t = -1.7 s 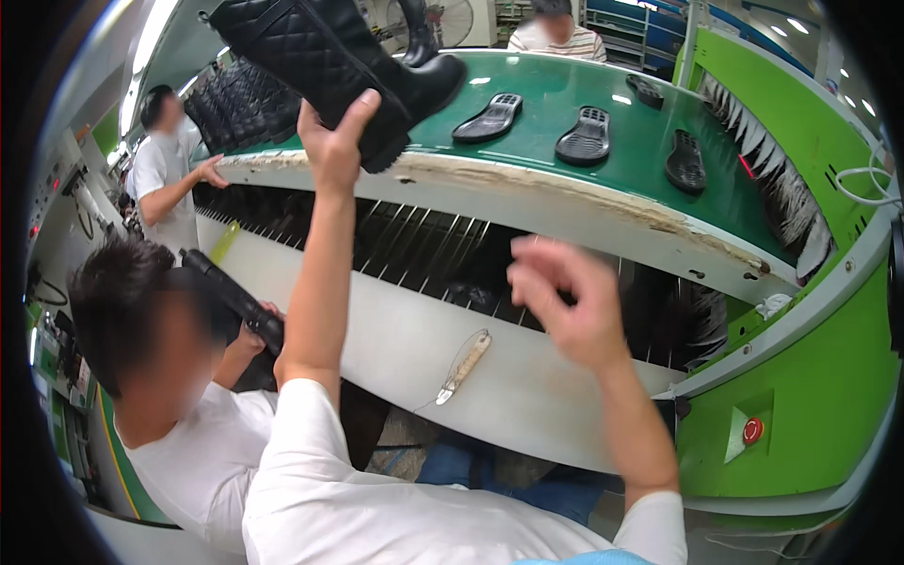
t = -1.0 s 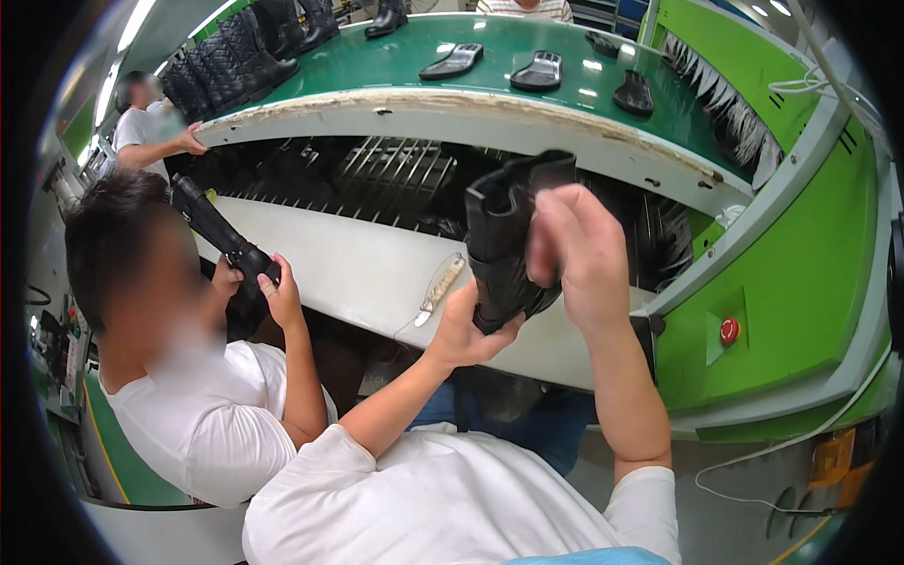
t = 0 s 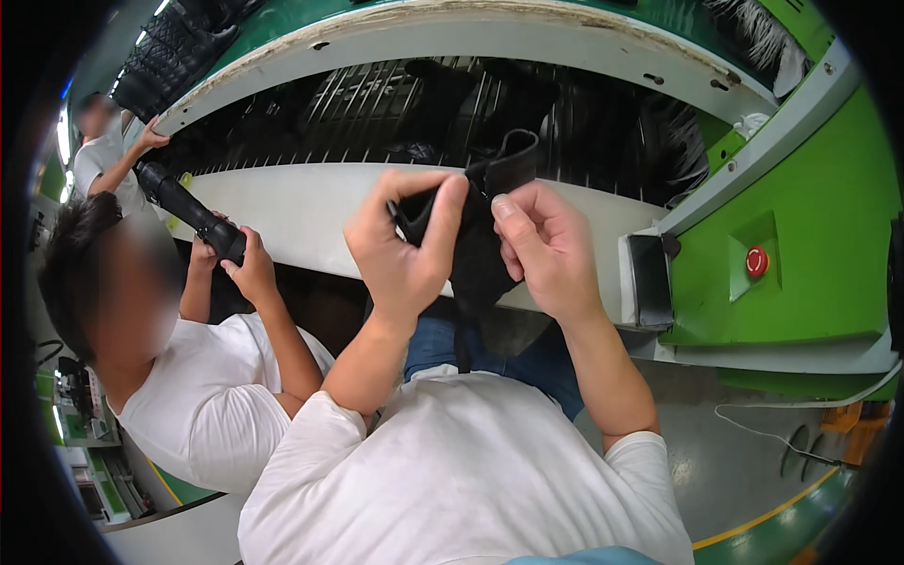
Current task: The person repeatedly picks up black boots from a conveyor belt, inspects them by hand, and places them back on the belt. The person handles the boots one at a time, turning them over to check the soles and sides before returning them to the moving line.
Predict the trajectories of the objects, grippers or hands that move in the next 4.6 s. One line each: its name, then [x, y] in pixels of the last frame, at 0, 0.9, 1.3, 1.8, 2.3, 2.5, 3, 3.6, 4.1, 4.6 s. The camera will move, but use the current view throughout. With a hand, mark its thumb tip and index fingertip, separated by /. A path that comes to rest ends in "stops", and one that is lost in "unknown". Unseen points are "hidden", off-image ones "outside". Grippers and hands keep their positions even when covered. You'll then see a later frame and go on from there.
black quilted boot with sole: [473, 233] [220, 4] [246, 6] [274, 5] hidden hidden hidden hidden hidden hidden
black quilted boot with buckles: hidden hidden hidden [416, 168] [599, 269] [619, 249] [615, 277] [606, 284] [603, 360] [594, 305]
black rubber sole: outside outside outside outside [440, 108] [473, 184] [519, 260] [519, 260] [519, 260] [501, 241]
right hand: [497, 207]/[499, 229] [469, 140]/[462, 105] [435, 98]/[417, 70] [464, 158]/[430, 125] [556, 291]/[576, 260] [560, 289]/[579, 261] [674, 236]/[640, 240] [662, 232]/[641, 245] [598, 272]/[591, 259] [606, 252]/[580, 246]

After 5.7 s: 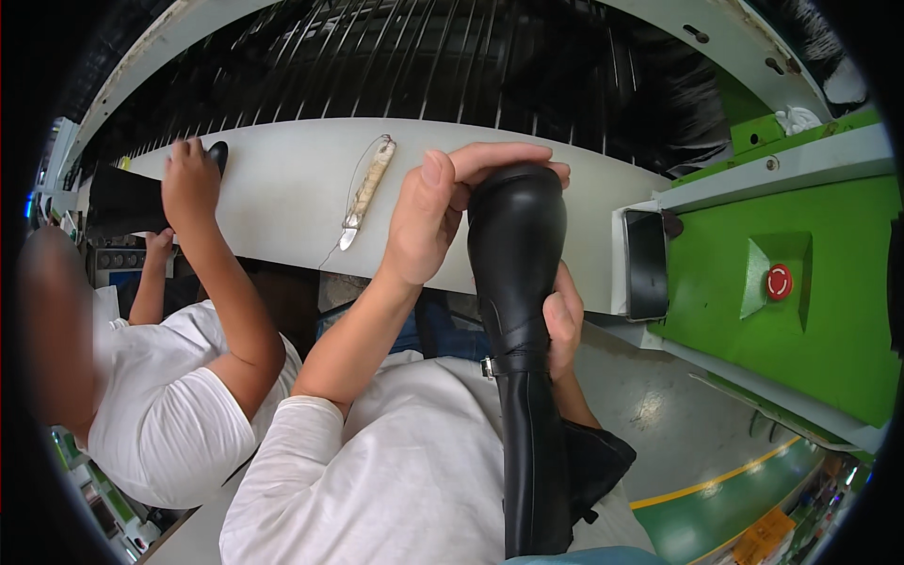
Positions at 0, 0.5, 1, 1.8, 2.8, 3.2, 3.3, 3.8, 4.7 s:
black quilted boot with buckles: [528, 346] [524, 347] [524, 343] [521, 348] [518, 363] [529, 362] [535, 356] [541, 382] [502, 212]
black rubber sole: [517, 169] [519, 173] [525, 159] [513, 173] [505, 177] [477, 168] [500, 184] [535, 252] [522, 313]
left hand: [412, 147]/[542, 154] [460, 156]/[543, 155] [496, 147]/[541, 142] [535, 231]/[540, 152] [535, 248]/[540, 180] [498, 237]/[495, 150] [485, 252]/[487, 156] [483, 335]/[496, 238] [455, 328]/[448, 271]
right hand: [555, 297]/[518, 249] [555, 296]/[516, 250] [550, 295]/[523, 250] [556, 291]/[514, 250] [549, 298]/[516, 245] [520, 295]/[559, 260] [549, 289]/[580, 258] [573, 310]/[579, 289] [562, 234]/[576, 228]

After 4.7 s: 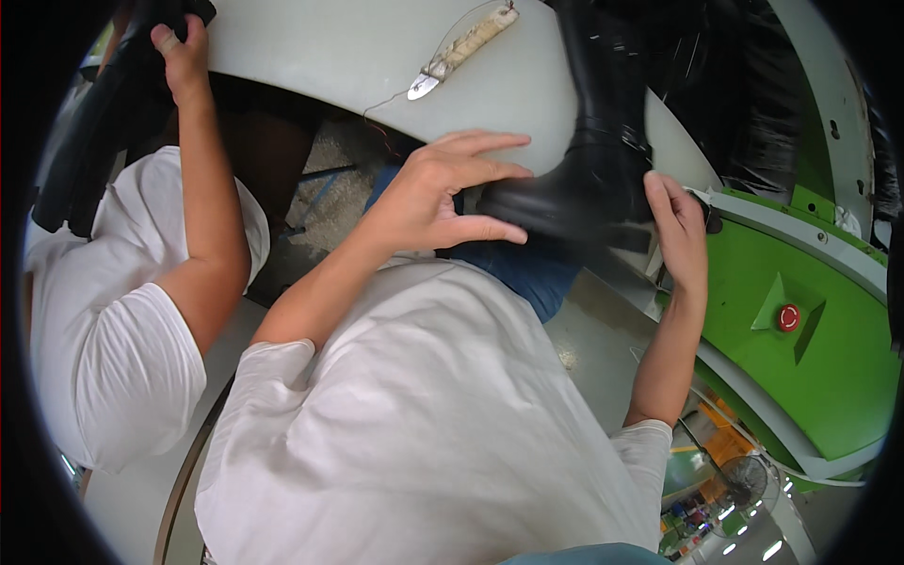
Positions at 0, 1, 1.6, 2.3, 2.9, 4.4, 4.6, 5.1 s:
black quilted boot with buckles: [600, 134] [595, 136] [595, 141] [599, 123] [605, 131] [665, 113] [698, 121] [605, 51]
black rubber sole: [579, 243] [545, 215] [549, 210] [556, 207] [562, 216] [648, 233] [672, 222] [632, 116]
left hand: [506, 235]/[526, 169] [525, 232]/[544, 172] [525, 223]/[551, 165] [539, 216]/[551, 171] [510, 227]/[533, 177] [607, 232]/[663, 161] [633, 189]/[737, 126] [585, 116]/[638, 32]
right hand: [641, 183]/[646, 182] [549, 225]/[558, 203] [552, 222]/[567, 200] [558, 212]/[577, 201] [574, 228]/[604, 205] [690, 164]/[699, 149] [733, 172]/[712, 139] [615, 121]/[669, 84]

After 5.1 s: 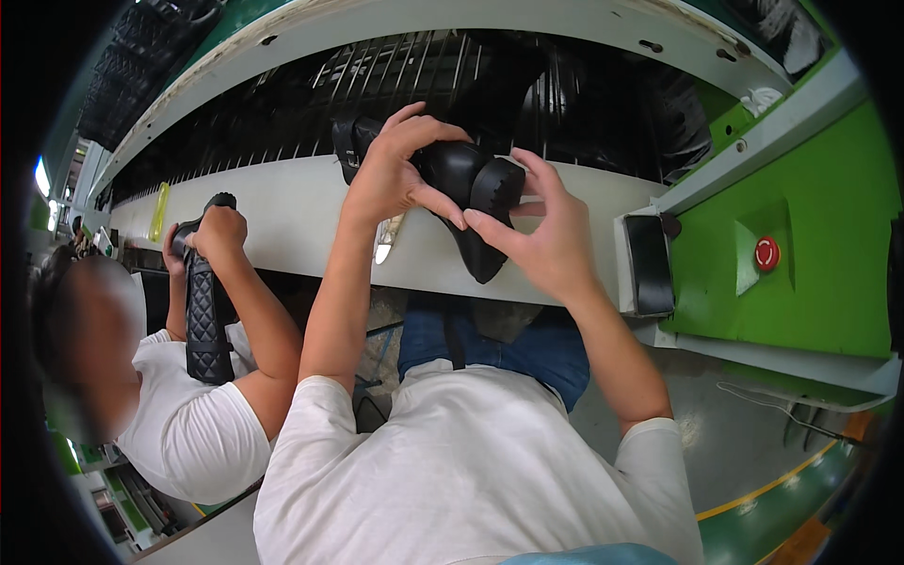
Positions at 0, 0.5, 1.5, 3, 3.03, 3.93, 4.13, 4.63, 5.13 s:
black quilted boot with buckles: [445, 177] [456, 195] [333, 174] [481, 294] [482, 299] [440, 268] [432, 252] [402, 244] [507, 274]
black rubber sole: [494, 205] [544, 233] [573, 206] [508, 193] [514, 190] [587, 228] [588, 230] [571, 236] [572, 225]
left hand: [464, 227]/[463, 143] [483, 243]/[480, 159] [467, 206]/[447, 190] [523, 262]/[484, 201] [525, 262]/[486, 200] [469, 205]/[442, 174] [487, 175]/[437, 175] [468, 233]/[472, 167] [584, 182]/[553, 167]
right hand: [472, 220]/[511, 157] [523, 259]/[556, 193] [570, 223]/[561, 201] [496, 196]/[511, 192] [504, 188]/[516, 188] [615, 160]/[592, 182] [622, 162]/[597, 181] [590, 183]/[592, 177] [576, 225]/[573, 201]

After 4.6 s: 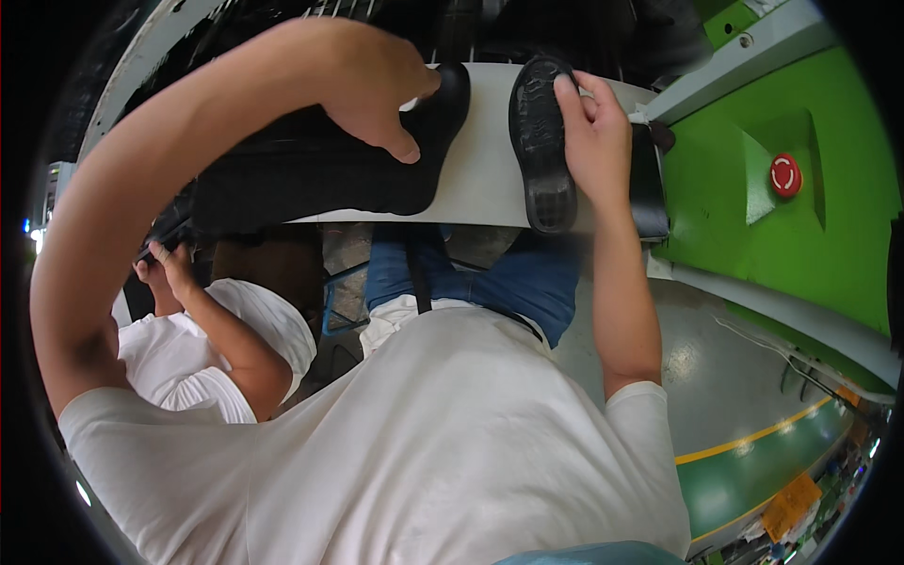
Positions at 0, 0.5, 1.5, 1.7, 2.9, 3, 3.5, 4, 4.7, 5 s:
black quilted boot with buckles: [339, 169] [413, 189] [337, 208] [370, 186] [373, 196] stops
black rubber sole: [544, 144] [533, 127] [533, 127] [533, 127] hidden hidden [542, 130] hidden hidden hidden
black rubber sole: hidden hidden hidden hidden outside outside [296, 66] [353, 95] [354, 88] [350, 143]
left hand: [405, 147]/[412, 73] [495, 43]/[466, 39] [352, 59]/[342, 54] unknown
right hand: [561, 81]/[566, 76] [512, 115]/[517, 89] [444, 275]/[448, 229] [473, 271]/[439, 234] [389, 9]/[405, 1] [391, 10]/[406, 0] [531, 211]/[557, 169] unknown

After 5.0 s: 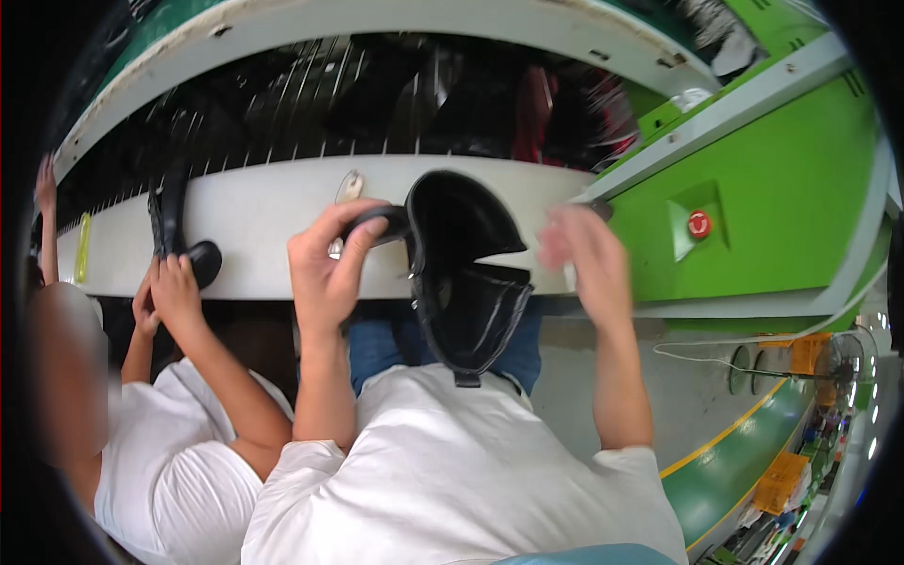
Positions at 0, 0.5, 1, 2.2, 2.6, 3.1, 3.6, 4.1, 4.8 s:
black quilted boot with buckles: [459, 275] [452, 332] [546, 271] [508, 292] [504, 291] [501, 294] [499, 300] [508, 333] [507, 353]
black rubber sole: [379, 223] [390, 226] [447, 266] [459, 185] [455, 187] [451, 189] [458, 193] [460, 218] [449, 260]
left hand: [377, 220]/[378, 207] [396, 225]/[394, 208] [468, 270]/[462, 264] [491, 232]/[468, 166] [489, 228]/[468, 169] [486, 226]/[463, 167] [482, 238]/[467, 174] [486, 263]/[472, 201] [445, 296]/[429, 240]
right hand: [567, 230]/[552, 219] [442, 196]/[450, 185] [555, 185]/[547, 167] [514, 247]/[459, 244] [509, 249]/[458, 244] [499, 255]/[454, 244] [500, 261]/[454, 246] [496, 290]/[470, 264] [494, 317]/[503, 279]

